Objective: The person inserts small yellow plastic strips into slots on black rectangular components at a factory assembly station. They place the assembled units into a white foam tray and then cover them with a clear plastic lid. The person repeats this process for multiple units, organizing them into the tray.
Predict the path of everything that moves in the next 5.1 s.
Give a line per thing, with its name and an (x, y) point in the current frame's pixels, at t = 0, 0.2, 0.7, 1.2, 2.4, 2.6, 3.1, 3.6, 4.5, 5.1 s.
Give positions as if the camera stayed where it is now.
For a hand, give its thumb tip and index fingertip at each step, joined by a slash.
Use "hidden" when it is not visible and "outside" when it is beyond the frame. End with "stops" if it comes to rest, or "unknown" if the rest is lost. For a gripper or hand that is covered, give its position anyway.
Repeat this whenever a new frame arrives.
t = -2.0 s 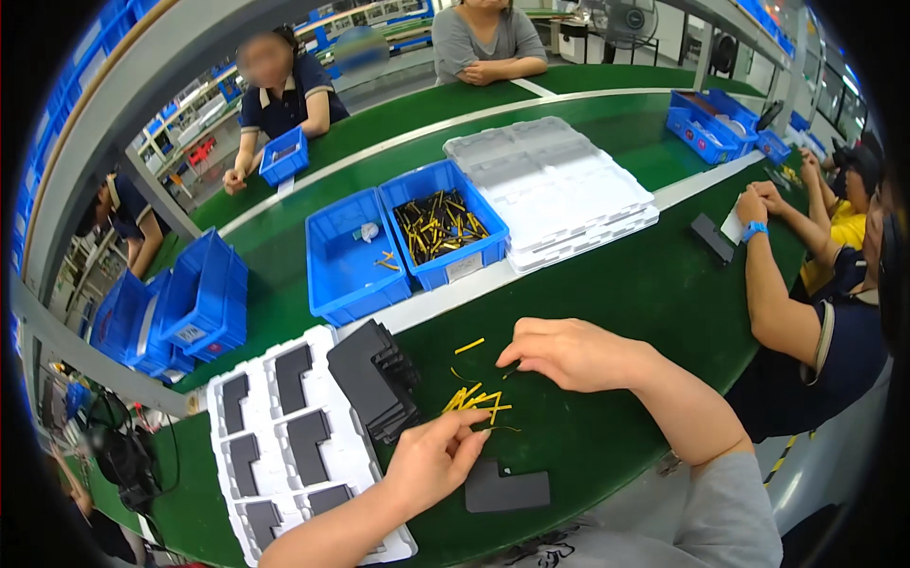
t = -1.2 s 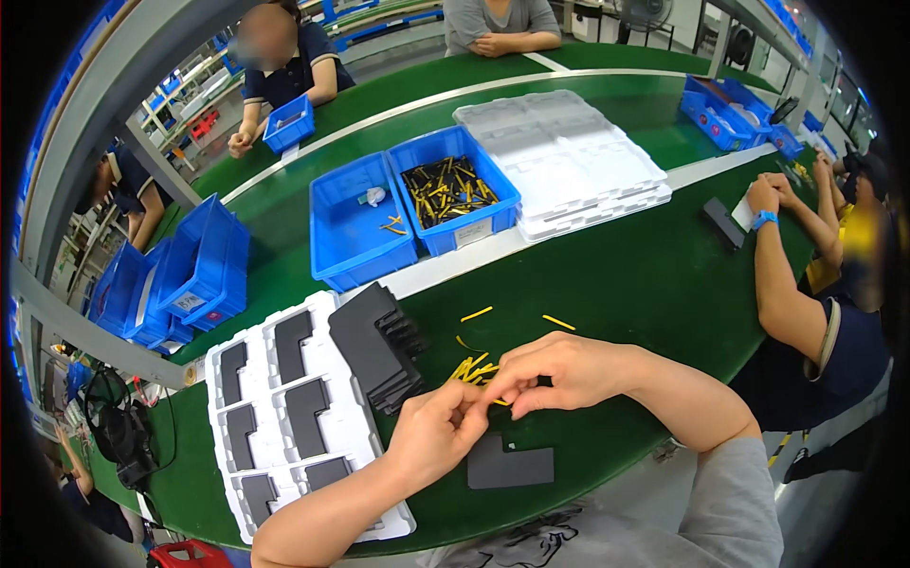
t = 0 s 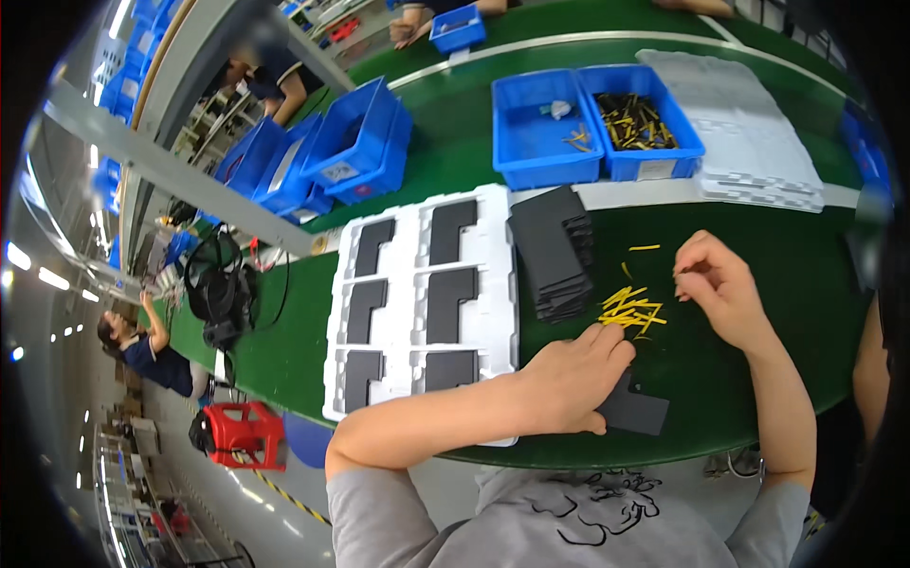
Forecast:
black L-shaped component: (631, 408) (643, 400) (655, 357) (652, 351) (642, 342) (639, 337) (639, 343) (644, 346) (634, 352) (539, 240)
left hand: (595, 420)/(625, 359) (609, 408)/(634, 363) (641, 339)/(644, 309) (633, 340)/(629, 316) (627, 320)/(617, 305) (635, 323)/(614, 303) (627, 314)/(616, 298) (634, 313)/(622, 299) (632, 310)/(634, 285) (548, 174)/(550, 162)
right hand: (690, 274)/(689, 268) (684, 284)/(685, 277) (681, 282)/(671, 269) (680, 283)/(676, 274) (657, 307)/(654, 304) (652, 307)/(650, 303) (647, 303)/(645, 310) (651, 302)/(652, 313) (662, 331)/(653, 315) (688, 298)/(695, 264)

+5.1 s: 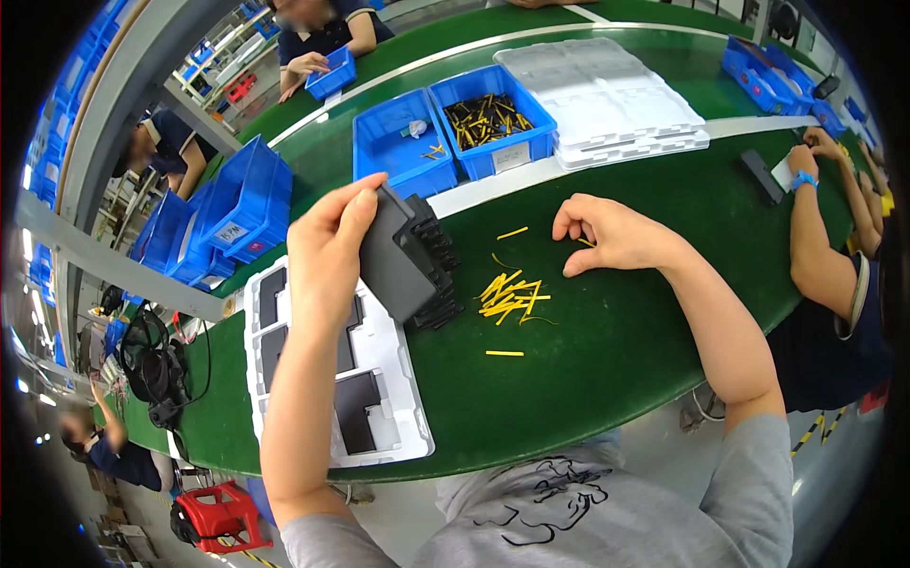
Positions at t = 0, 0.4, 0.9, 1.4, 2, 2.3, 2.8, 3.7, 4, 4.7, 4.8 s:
thin yellow and black strip: (584, 241) (569, 254) (547, 273) (543, 271) (539, 298) (532, 296) hidden hidden hidden hidden hidden
left hand: (379, 195)/(384, 184) (397, 202)/(390, 193) (541, 395)/(501, 406) (543, 347)/(552, 320) (529, 311)/(528, 309) (516, 303)/(515, 307) (525, 296)/(512, 311) (525, 318)/(530, 311) (527, 316)/(530, 311) (534, 322)/(537, 313) (541, 320)/(542, 312)
right hand: (571, 271)/(570, 237) (586, 247)/(594, 239) (555, 277)/(555, 269) (553, 266)/(552, 259) (551, 299)/(551, 291) (550, 289)/(550, 286) (549, 247)/(539, 241) (578, 206)/(560, 193) (685, 131)/(680, 124) (762, 161)/(763, 162) (765, 166)/(764, 168)

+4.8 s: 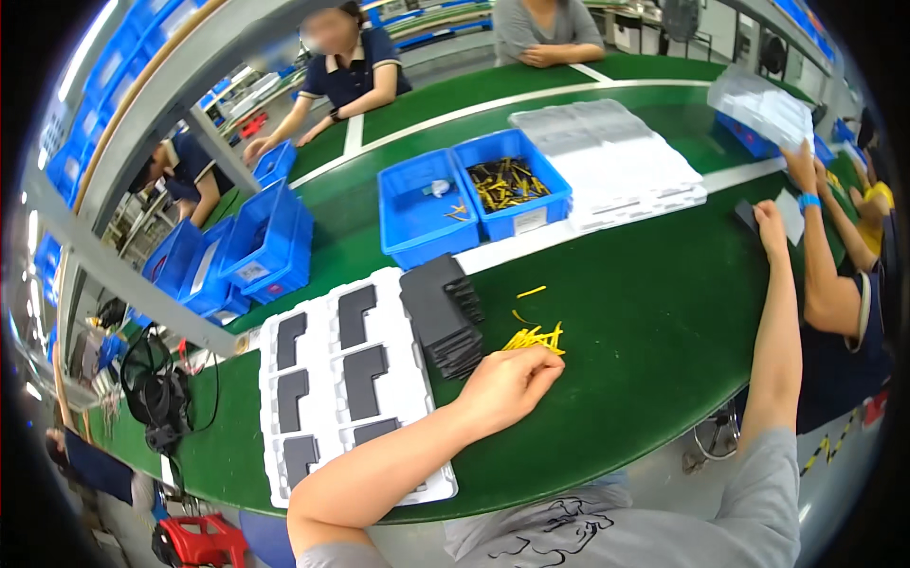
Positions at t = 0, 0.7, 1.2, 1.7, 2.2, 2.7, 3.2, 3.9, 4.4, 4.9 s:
small stack of black components: (749, 217) (576, 408) (584, 412) stops
black L-shaped component: hidden hidden (572, 396) (565, 334) (560, 319) (560, 321) (563, 323) (565, 325) (564, 332) (562, 342)
left hand: (555, 371)/(555, 363) (581, 432)/(559, 357) (562, 419)/(549, 375) (559, 323)/(552, 298) (554, 312)/(541, 299) (555, 317)/(545, 298) (559, 319)/(547, 293) (559, 315)/(552, 274) (552, 311)/(544, 279) (550, 318)/(544, 284)
right hand: (754, 208)/(754, 210) (588, 384)/(586, 380) (559, 288)/(556, 286) (578, 267)/(570, 260) (569, 283)/(563, 282) (564, 285)/(560, 286) (565, 284)/(569, 297) (568, 285)/(573, 299) (580, 297)/(565, 294) (575, 305)/(566, 297)

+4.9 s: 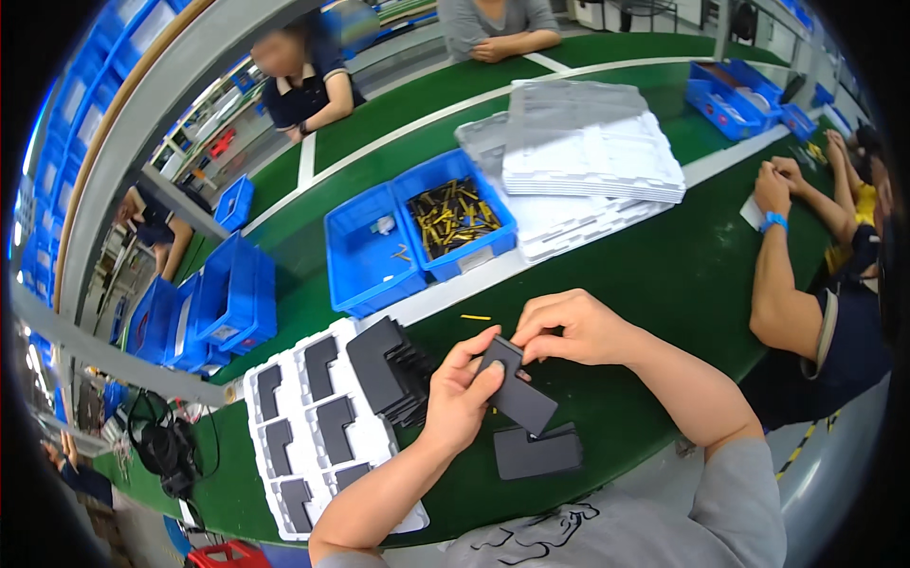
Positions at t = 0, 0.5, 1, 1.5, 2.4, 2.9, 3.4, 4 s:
black L-shaped component: (515, 388) (536, 384) (530, 375) (531, 375) (535, 372) stops
stack of white trays: (590, 142) (590, 142) (589, 140) (593, 142) (597, 130) (476, 187) (514, 159) (506, 163)
left hand: (501, 366)/(496, 327) (523, 367)/(515, 331) (520, 361)/(514, 328) (523, 361)/(515, 327) (527, 357)/(520, 323) (527, 357)/(521, 324) stops
right hand: (526, 351)/(518, 343) (591, 212)/(585, 202) (578, 188)/(578, 170) (588, 172)/(586, 157) (576, 150)/(560, 123) (608, 193)/(606, 174) (626, 146)/(611, 126) (456, 218)/(452, 173)

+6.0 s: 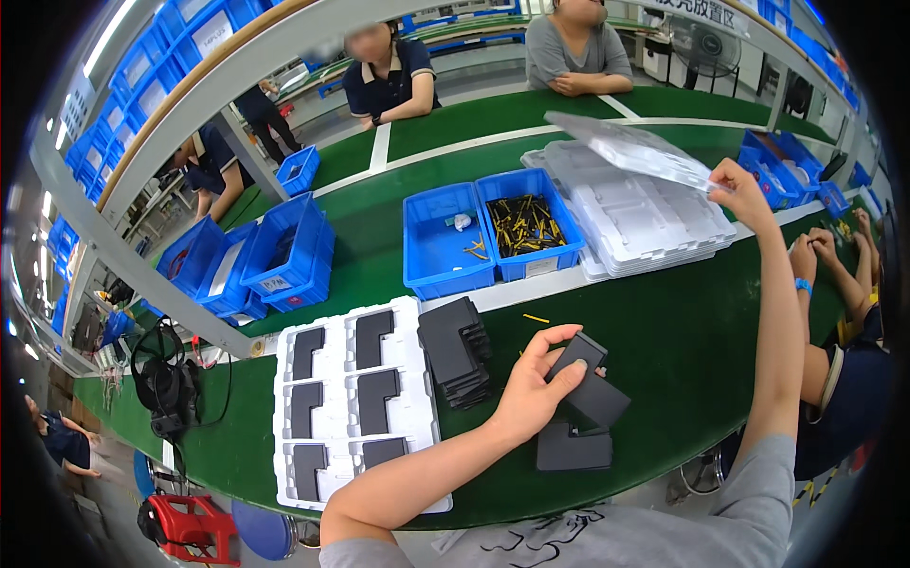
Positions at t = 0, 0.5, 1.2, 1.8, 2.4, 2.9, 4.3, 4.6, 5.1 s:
black L-shaped component: (590, 382) (606, 355) (651, 341) (637, 328) (573, 285) (501, 245) (357, 411) (372, 402) (372, 402)
white plastic tray: (631, 149) (524, 176) (336, 398) (320, 400) (331, 412) (331, 412) (331, 412) (340, 404) (296, 409)
left hand: (583, 368)/(578, 328) (599, 340)/(599, 333) (652, 347)/(642, 323) (620, 321)/(605, 303) (561, 277)/(556, 253) (470, 275)/(432, 239) (383, 460)/(363, 427) (369, 458)/(357, 449) (301, 434)/(297, 427)
right hand: (710, 201)/(711, 187) (609, 242)/(619, 217) (386, 489)/(380, 475) (346, 520)/(335, 504) (634, 255)/(602, 259) (613, 320)/(594, 314) (587, 315)/(583, 319) (580, 325)/(577, 329) (579, 345)/(578, 348)

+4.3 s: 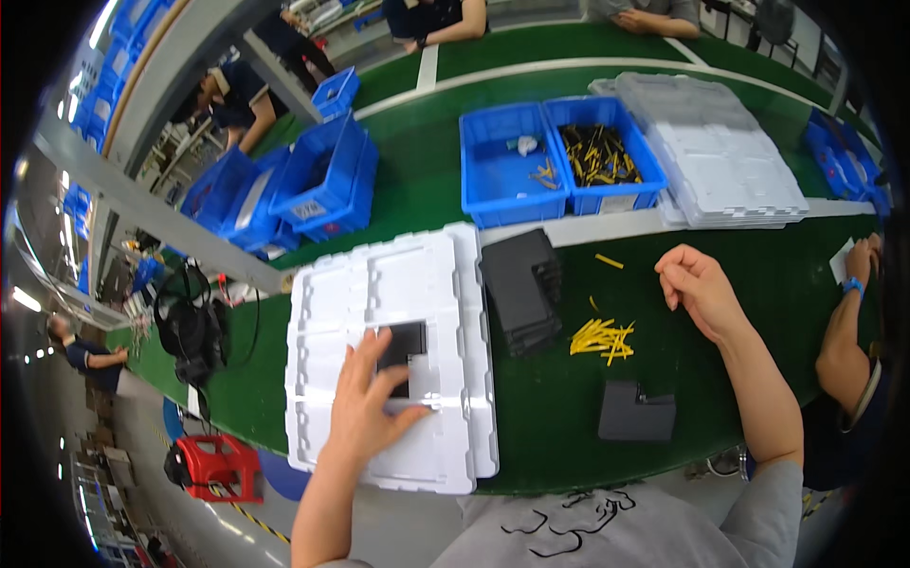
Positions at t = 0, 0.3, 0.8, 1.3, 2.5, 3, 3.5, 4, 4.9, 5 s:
black L-shaped component: (400, 355) (417, 345) stops
white plastic tray: (378, 358) (380, 346) (329, 353) (393, 352) stops
bunch of black components: hidden hidden hidden hidden (524, 291) (514, 284) (408, 266) (395, 266) (316, 267) (309, 276)
left hand: (424, 410)/(405, 373) (410, 409)/(397, 399) (334, 384)/(329, 377) (431, 394)/(424, 382) (528, 355)/(543, 238) (500, 322)/(525, 215) (404, 308)/(427, 224) (397, 308)/(407, 226) (323, 306)/(326, 236) (320, 315)/(317, 245)
right hand: (665, 266)/(660, 270) (657, 276)/(652, 280) (654, 299)/(651, 302) (651, 309)/(648, 307) (646, 310)/(640, 309) (654, 308)/(647, 305) (657, 302)/(651, 300) (658, 301)/(654, 300) (665, 293)/(659, 292) (665, 293)/(659, 291)

